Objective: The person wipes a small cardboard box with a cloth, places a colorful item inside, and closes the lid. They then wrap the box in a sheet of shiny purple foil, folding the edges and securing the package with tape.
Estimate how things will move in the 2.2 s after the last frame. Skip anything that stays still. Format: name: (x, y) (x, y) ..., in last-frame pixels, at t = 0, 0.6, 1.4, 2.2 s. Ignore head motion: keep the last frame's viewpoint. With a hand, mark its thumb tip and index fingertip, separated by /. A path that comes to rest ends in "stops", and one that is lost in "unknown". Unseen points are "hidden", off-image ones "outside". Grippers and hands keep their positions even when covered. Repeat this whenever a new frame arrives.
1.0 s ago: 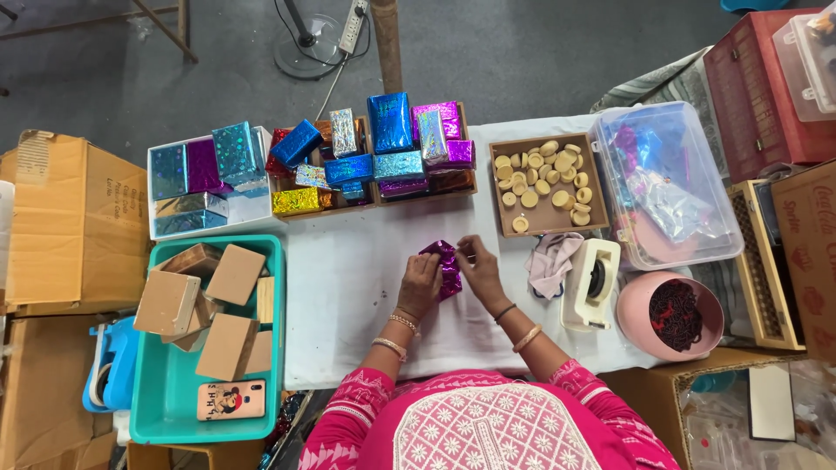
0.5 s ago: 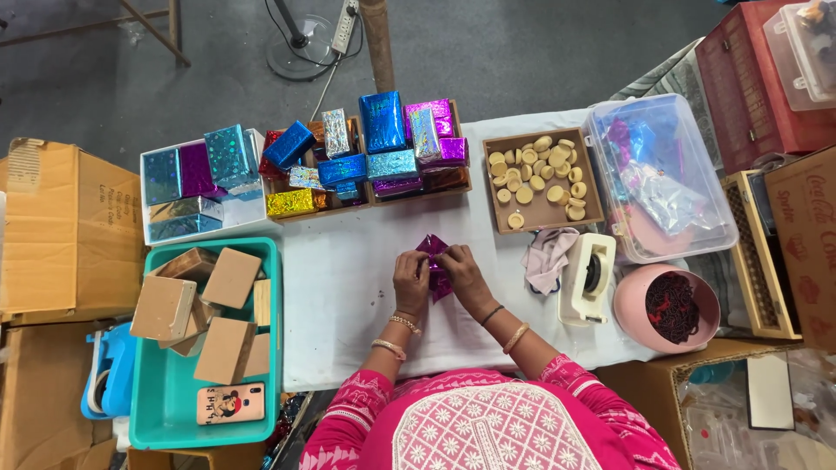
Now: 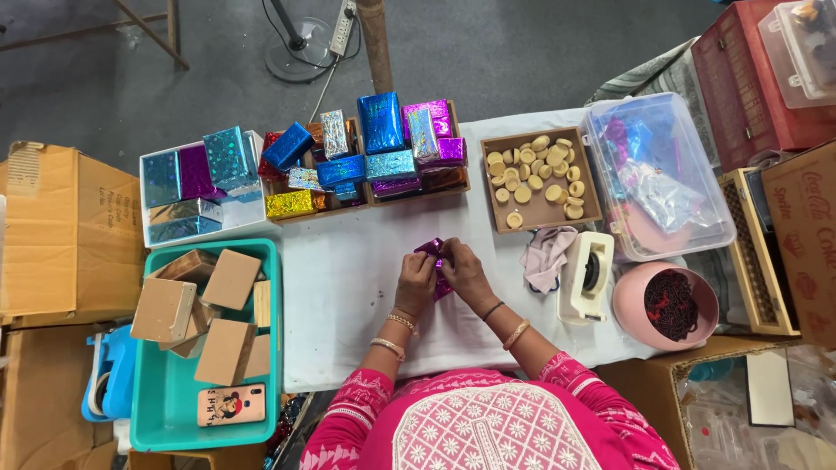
left hand: (434, 268)/(433, 257) (433, 273)/(434, 258) (429, 251)/(429, 243) (433, 255)/(428, 250)

